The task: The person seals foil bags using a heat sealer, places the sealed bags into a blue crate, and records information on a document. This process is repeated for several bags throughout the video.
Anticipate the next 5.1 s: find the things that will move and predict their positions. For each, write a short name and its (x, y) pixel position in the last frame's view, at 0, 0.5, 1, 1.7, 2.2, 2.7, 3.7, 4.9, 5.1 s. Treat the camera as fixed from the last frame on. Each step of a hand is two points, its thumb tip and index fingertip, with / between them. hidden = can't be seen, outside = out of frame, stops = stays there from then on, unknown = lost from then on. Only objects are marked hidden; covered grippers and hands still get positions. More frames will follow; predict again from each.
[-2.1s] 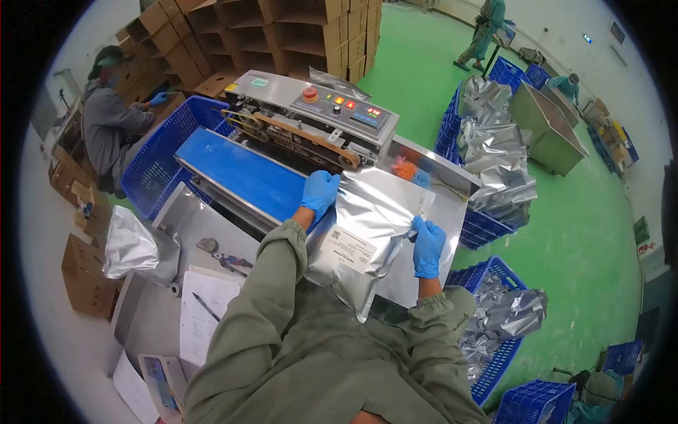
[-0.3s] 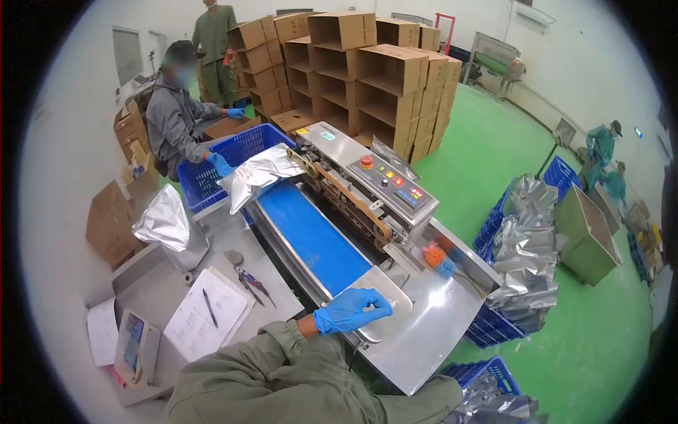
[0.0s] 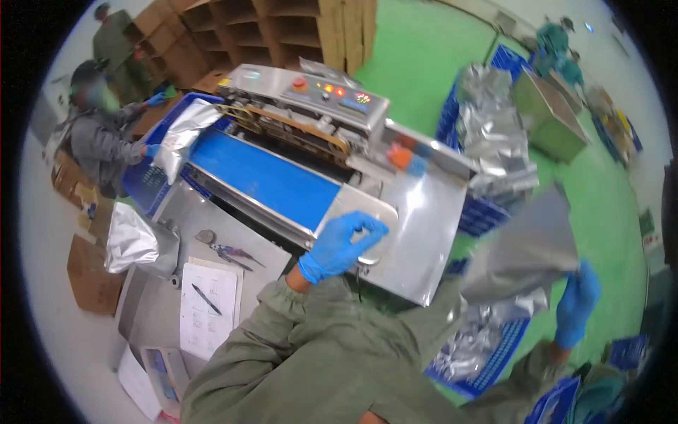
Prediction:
silver foil bag: (519, 252) (360, 198) (360, 183) (372, 229) (319, 200) (291, 169) hidden hidden hidden
silver foil bag: hidden (522, 299) (522, 299) (522, 299) (522, 299) (522, 299) (536, 297) (367, 201) (373, 190)
left hand: (377, 236)/(380, 233) (296, 179)/(303, 162) (306, 139)/(305, 146) (339, 172)/(333, 181) (292, 149)/(286, 154) (333, 224)/(332, 212) (399, 246)/(406, 238) (342, 164)/(348, 159) (320, 149)/(327, 148)
right hand: (573, 274)/(573, 266) (426, 198)/(441, 169) (415, 208)/(413, 212) (419, 210)/(414, 219) (364, 184)/(362, 195) (424, 216)/(421, 221) (545, 303)/(544, 300) (404, 217)/(409, 209) (417, 212)/(416, 212)

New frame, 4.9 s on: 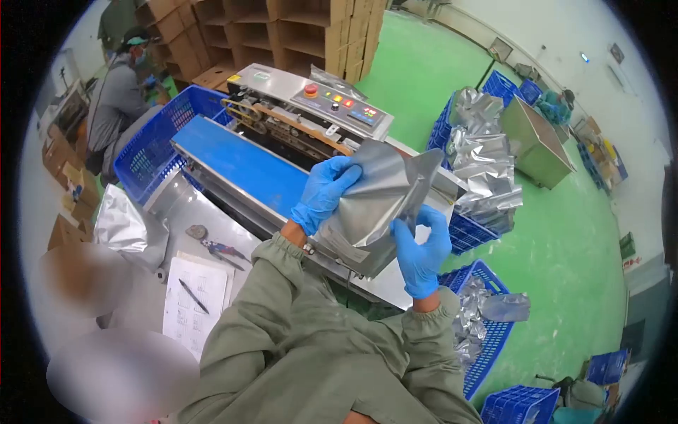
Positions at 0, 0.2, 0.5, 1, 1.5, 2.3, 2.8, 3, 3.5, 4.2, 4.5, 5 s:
silver foil bag: (373, 207) (379, 197) (384, 209) (359, 230) (307, 202) (384, 177) (172, 130) stops
silver foil bag: (500, 308) (500, 308) (500, 308) (500, 308) (500, 308) (515, 300) (505, 307) (531, 302) (477, 220) (376, 195) (384, 193) (365, 230)
left hand: (358, 169)/(362, 165) (337, 153)/(342, 153) (353, 154)/(353, 169) (335, 176)/(330, 186) (288, 150)/(285, 149) (408, 208)/(401, 216) (417, 229)/(412, 233) (399, 236)/(400, 240) (365, 227)/(370, 219) (336, 177)/(339, 168) (334, 144)/(338, 155) (340, 182)/(335, 193)
right hand: (411, 222)/(417, 214) (422, 218)/(421, 218) (440, 214)/(431, 219) (406, 214)/(398, 223) (349, 190)/(348, 197) (528, 294)/(532, 301) (513, 304)/(510, 308) (540, 293)/(538, 297) (537, 207)/(537, 202) (411, 213)/(415, 209) (430, 210)/(424, 215) (418, 223)/(412, 229)

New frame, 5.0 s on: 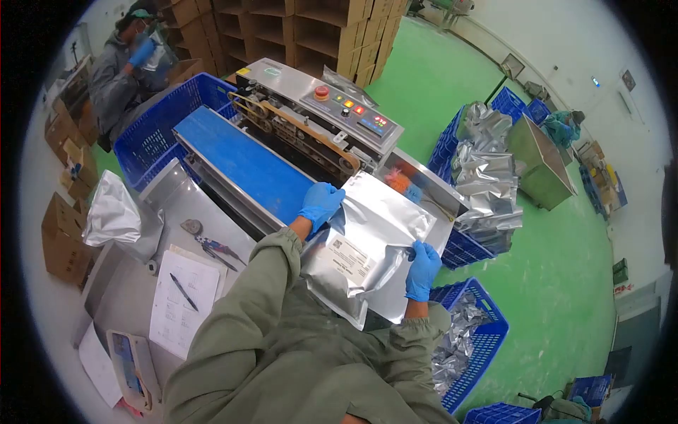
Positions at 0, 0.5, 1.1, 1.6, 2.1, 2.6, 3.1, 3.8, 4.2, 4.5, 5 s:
silver foil bag: (366, 246) (324, 218) (384, 228) (174, 112) (174, 112) (174, 112) (174, 112) hidden hidden hidden hidden
silver foil bag: hidden hidden hidden (397, 354) (429, 359) (458, 274) (391, 214) (374, 215) (364, 246) (336, 233) (266, 188)
left hand: (343, 192)/(337, 202) (304, 163)/(297, 171) (330, 229)/(328, 229) (404, 262)/(396, 263) (376, 267)/(377, 268) (409, 234)/(419, 221) (362, 160)/(364, 164) (363, 161)/(364, 172) (350, 192)/(344, 200) (331, 175)/(325, 184) (291, 153)/(290, 151)
right hand: (419, 241)/(412, 246) (375, 210)/(369, 217) (436, 305)/(436, 302) (411, 367)/(412, 364) (447, 369)/(447, 368) (526, 308)/(523, 298) (457, 237)/(478, 216) (444, 246)/(439, 245) (421, 250)/(414, 255) (398, 232)/(390, 237) (344, 203)/(341, 207)

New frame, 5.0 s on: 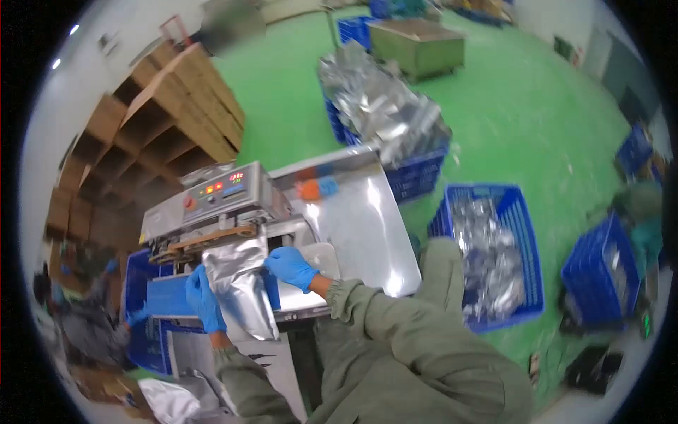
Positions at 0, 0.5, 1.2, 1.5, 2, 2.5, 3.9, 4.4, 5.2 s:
silver foil bag: (242, 286) (177, 291) (148, 303) (148, 303) (148, 303) (148, 303) hidden hidden hidden
silver foil bag: hidden hidden (476, 273) (465, 249) (270, 284) (276, 273) (261, 289) (242, 275) (139, 303)
left hand: (201, 272)/(203, 269) (256, 292)/(261, 290) (298, 293)/(302, 291) (300, 301)/(303, 297) (231, 288)/(230, 270) (224, 291)/(228, 289) (217, 257)/(215, 262) (273, 287)/(275, 285) (340, 248)/(341, 253)
right hand: (268, 262)/(272, 264) (472, 243)/(475, 240) (472, 253)/(476, 253) (483, 245)/(488, 244) (325, 235)/(310, 239) (327, 257)/(326, 255) (282, 254)/(285, 261) (373, 243)/(371, 246) (452, 223)/(451, 224)

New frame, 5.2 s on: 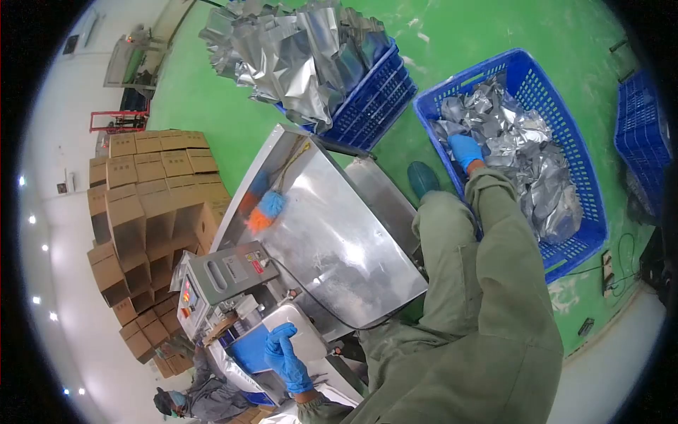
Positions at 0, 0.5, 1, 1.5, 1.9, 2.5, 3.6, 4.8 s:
silver foil bag: (453, 132) (423, 363) outside outside outside (226, 422) (259, 390) (245, 380)
left hand: (283, 335)/(291, 333) (289, 367)/(295, 365) (241, 406)/(227, 395) (245, 411)/(238, 404) (242, 419)/(233, 412) (223, 388)/(226, 386) (241, 334)/(251, 332) (270, 378)/(275, 368)
right hand: (452, 143)/(452, 143) (464, 178)/(461, 177) outside (250, 389)/(232, 387) (253, 379)/(249, 379) (249, 384)/(246, 381) (275, 320)/(283, 323) (539, 229)/(543, 230)

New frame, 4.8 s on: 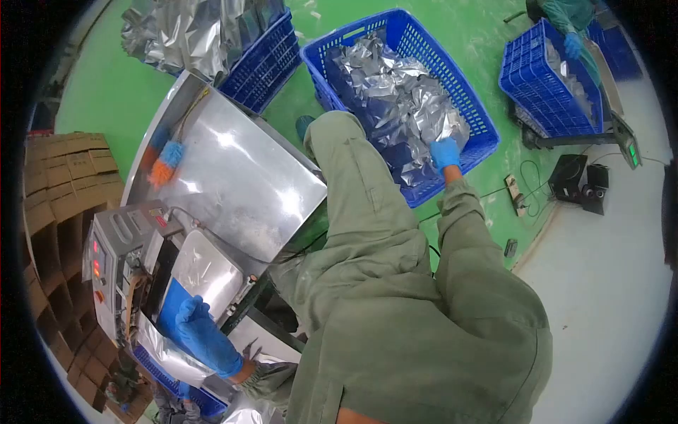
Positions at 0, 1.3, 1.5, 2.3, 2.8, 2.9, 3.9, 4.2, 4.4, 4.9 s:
silver foil bag: (169, 350) outside outside hidden hidden hidden hidden hidden hidden hidden
silver foil bag: (436, 129) (265, 301) (166, 382) (148, 363) (153, 364) (148, 356) (190, 309) (179, 328) (167, 353) (166, 355)
left hand: (187, 320)/(191, 306) (215, 325)/(216, 316) (172, 359)/(165, 346) (156, 361)/(150, 355) (144, 358)/(140, 346) (138, 355)/(142, 348) (150, 297)/(162, 300) (146, 326)/(149, 324) (150, 357)/(140, 352) (190, 347)/(168, 319)
right hand: (428, 141)/(433, 144) (412, 258)/(392, 265) (146, 354)/(123, 371) (166, 300)/(161, 300) (159, 317)/(156, 317) (159, 304)/(159, 304) (176, 253)/(183, 256) (168, 286)/(177, 286) (165, 299)/(175, 303) (384, 133)/(386, 136)

